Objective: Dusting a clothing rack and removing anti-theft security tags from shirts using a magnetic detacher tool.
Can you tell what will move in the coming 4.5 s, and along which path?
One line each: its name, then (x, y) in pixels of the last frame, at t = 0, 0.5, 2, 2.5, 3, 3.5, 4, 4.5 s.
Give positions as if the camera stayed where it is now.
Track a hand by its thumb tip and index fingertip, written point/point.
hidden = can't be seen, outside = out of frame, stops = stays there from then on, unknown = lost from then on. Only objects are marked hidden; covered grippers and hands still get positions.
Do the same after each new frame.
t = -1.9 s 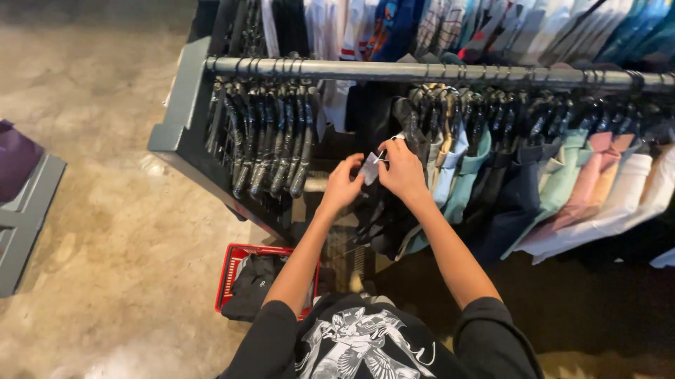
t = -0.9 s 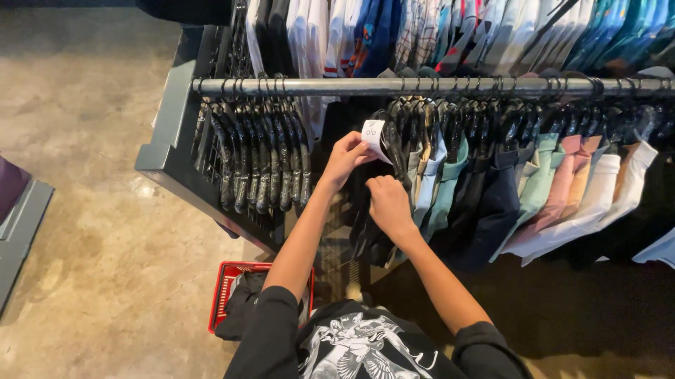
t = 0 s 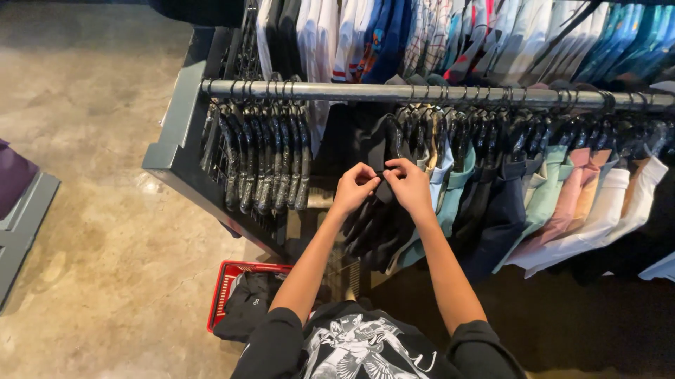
left hand: (378, 178)/(374, 176) (374, 175)/(373, 170) (377, 174)/(369, 165) (371, 171)/(368, 159) (379, 181)/(366, 171) (386, 179)/(376, 166) (376, 182)/(371, 170) (403, 192)/(387, 179)
right hand: (386, 171)/(390, 162) (381, 174)/(389, 165) (384, 177)/(395, 178) (385, 182)/(395, 185) (386, 179)/(398, 178) (388, 180)/(400, 177) (386, 188)/(390, 189) (376, 245)/(382, 244)

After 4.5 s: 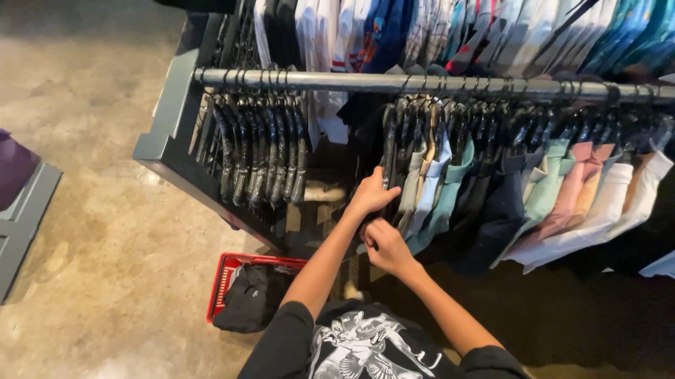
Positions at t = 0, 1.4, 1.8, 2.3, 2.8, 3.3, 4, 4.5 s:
black collared shirt: (367, 189) (254, 304) (237, 304) stops
black collared shirt: hidden (365, 174) (365, 174) (365, 174) (371, 181) (382, 179) (374, 189) (374, 190)
black plastic hanger: (388, 147) (380, 176) (387, 146) (329, 162) (315, 158) stops
left hand: (398, 187)/(383, 174) (246, 300)/(243, 286) (305, 283)/(308, 277) (310, 232)/(314, 228) (308, 241)/(312, 236) (352, 210)/(353, 193) (368, 177)/(363, 173) (367, 178)/(357, 160)
right hand: (370, 239)/(375, 238) (279, 266)/(286, 260) (370, 185)/(384, 156) (325, 164)/(338, 135) (361, 162)/(369, 148) (390, 166)/(391, 159) (374, 177)/(382, 177) (374, 177)/(383, 177)

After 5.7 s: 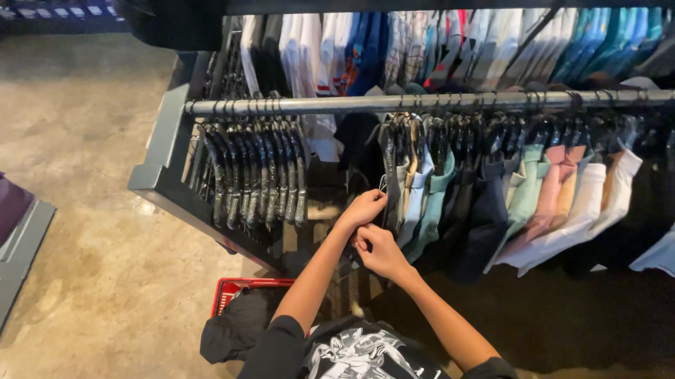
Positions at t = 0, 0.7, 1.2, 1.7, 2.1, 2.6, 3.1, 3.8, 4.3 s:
black collared shirt: (364, 200) (372, 243) (308, 305) (197, 368) (197, 344) (243, 307) stops
black plastic hanger: (390, 166) (382, 177) (383, 193) (383, 193) (383, 193) (387, 173) (339, 159) (310, 168) (310, 168)
gray collared shirt: (401, 195) (401, 195) (401, 195) (401, 195) (401, 195) (401, 195) (401, 195) (358, 186) (362, 193)
left hand: (385, 201)/(385, 200) (367, 198)/(371, 205) (317, 290)/(318, 279) (212, 319)/(207, 309) (236, 324)/(237, 320) (381, 213)/(371, 201) (342, 194)/(343, 191) (311, 220)/(314, 220) (352, 336)/(414, 350)
right hand: (359, 246)/(368, 246) (359, 271)/(364, 272) (306, 274)/(312, 271) (216, 319)/(204, 307) (254, 311)/(247, 307) (380, 223)/(385, 211) (345, 206)/(343, 186) (368, 176)/(371, 168) (372, 170)/(374, 171)

